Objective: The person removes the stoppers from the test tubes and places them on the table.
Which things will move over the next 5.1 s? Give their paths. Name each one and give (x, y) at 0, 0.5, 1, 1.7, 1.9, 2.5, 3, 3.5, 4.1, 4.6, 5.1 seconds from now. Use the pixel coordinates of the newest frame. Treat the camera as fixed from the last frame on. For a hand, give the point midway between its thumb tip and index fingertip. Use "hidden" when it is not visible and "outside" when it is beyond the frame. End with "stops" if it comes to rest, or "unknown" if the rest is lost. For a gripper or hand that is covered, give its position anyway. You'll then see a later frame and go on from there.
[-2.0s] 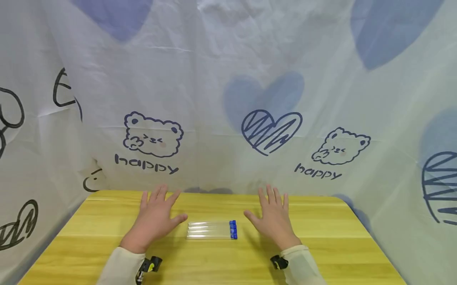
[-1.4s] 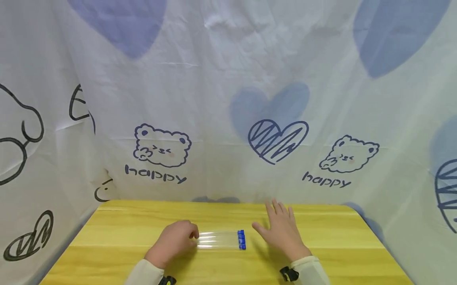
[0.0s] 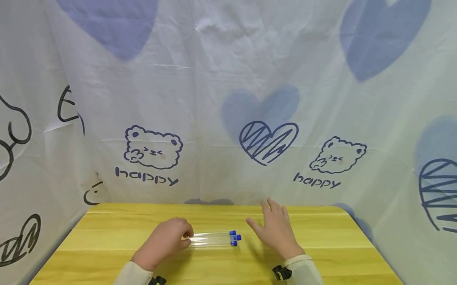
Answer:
clear test tube: (211, 238) (206, 217) (211, 215) (214, 214) stops
blue stopper: (239, 237) (234, 213) (240, 212) (244, 212) stops
left hand: (191, 235) (185, 217) (187, 215) (191, 213) stops
right hand: (252, 205) (248, 201) (240, 207) stops

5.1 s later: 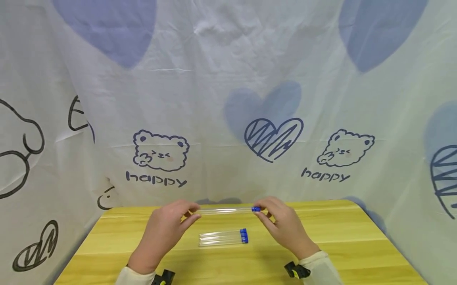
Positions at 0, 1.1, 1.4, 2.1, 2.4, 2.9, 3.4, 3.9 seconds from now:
clear test tube: (226, 211) (225, 210) (226, 209) (223, 212) (223, 216) (222, 233) (224, 240) (222, 244)
blue stopper: (256, 209) (256, 208) (257, 206) (263, 200) (266, 199) (264, 201) stops
left hand: (200, 210) (200, 209) (200, 208) (198, 210) (199, 214) (201, 227) (206, 235) (200, 238)
right hand: (251, 207) (251, 207) (252, 206) (257, 199) stops

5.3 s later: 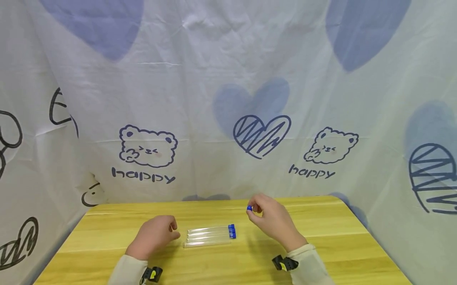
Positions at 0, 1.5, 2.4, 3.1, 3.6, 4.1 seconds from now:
blue stopper: (250, 208) (253, 232) (253, 237) stops
blue stopper: (231, 226) (231, 226) (231, 226) (231, 226) (232, 226) (228, 217)
left hand: (179, 228) (189, 223) (189, 221) (190, 222) (192, 225) (191, 219)
right hand: (246, 208) (251, 229) (251, 234) (253, 219) (252, 215) (251, 212)

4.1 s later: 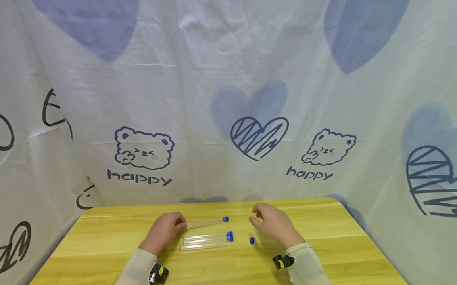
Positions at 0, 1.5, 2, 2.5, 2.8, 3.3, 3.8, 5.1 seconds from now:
clear test tube: (204, 223) (212, 203) (212, 205) (211, 209) (211, 208) (212, 209) stops
blue stopper: (226, 219) (244, 198) (242, 202) (240, 205) (240, 205) (241, 205) stops
left hand: (188, 222) (186, 204) (190, 207) (188, 211) (188, 209) (188, 213) (190, 215) (192, 214)
right hand: (249, 214) (240, 196) (238, 202) (235, 204) (235, 203) (236, 205) (237, 207) (240, 207)

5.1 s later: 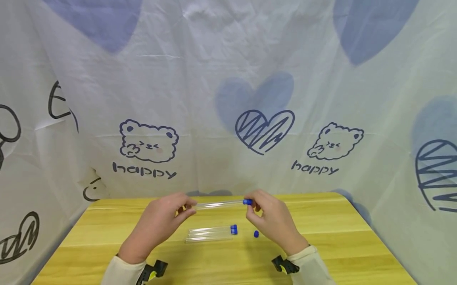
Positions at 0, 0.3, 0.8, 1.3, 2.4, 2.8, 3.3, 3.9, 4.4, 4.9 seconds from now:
clear test tube: (218, 205) (218, 205) (217, 206) (216, 203) (216, 203) (213, 206) (207, 199) (208, 201) (210, 204) (212, 207)
blue stopper: (248, 202) (248, 202) (247, 204) (245, 201) (245, 200) (242, 204) (254, 191) (253, 193) (254, 193) (255, 196)
left hand: (197, 207) (197, 207) (196, 205) (193, 204) (193, 206) (191, 206) (185, 203) (186, 203) (189, 205) (193, 207)
right hand: (245, 201) (244, 201) (243, 203) (240, 200) (240, 199) (238, 202) (248, 192) (247, 190) (249, 192) (248, 195)

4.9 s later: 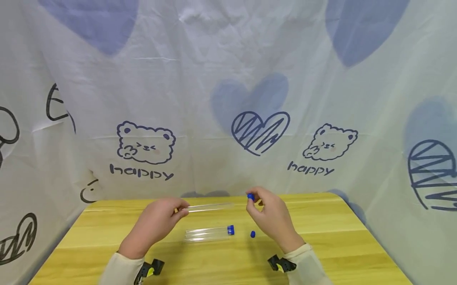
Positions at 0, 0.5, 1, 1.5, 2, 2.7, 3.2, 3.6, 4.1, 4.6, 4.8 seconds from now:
clear test tube: (208, 207) (208, 217) (210, 221) (208, 226) stops
blue stopper: (251, 196) (249, 201) (249, 201) (248, 203) (249, 202) (249, 201) (246, 204) (246, 205) (248, 211) (250, 222) (250, 227)
left hand: (190, 208) (196, 211) (193, 215) (191, 221) (189, 220) (182, 212) (178, 208) (177, 209) (178, 211) stops
right hand: (244, 196) (243, 200) (242, 199) (242, 202) (244, 200) (243, 196) (240, 202) (240, 203) (245, 210) (245, 222) (246, 223)

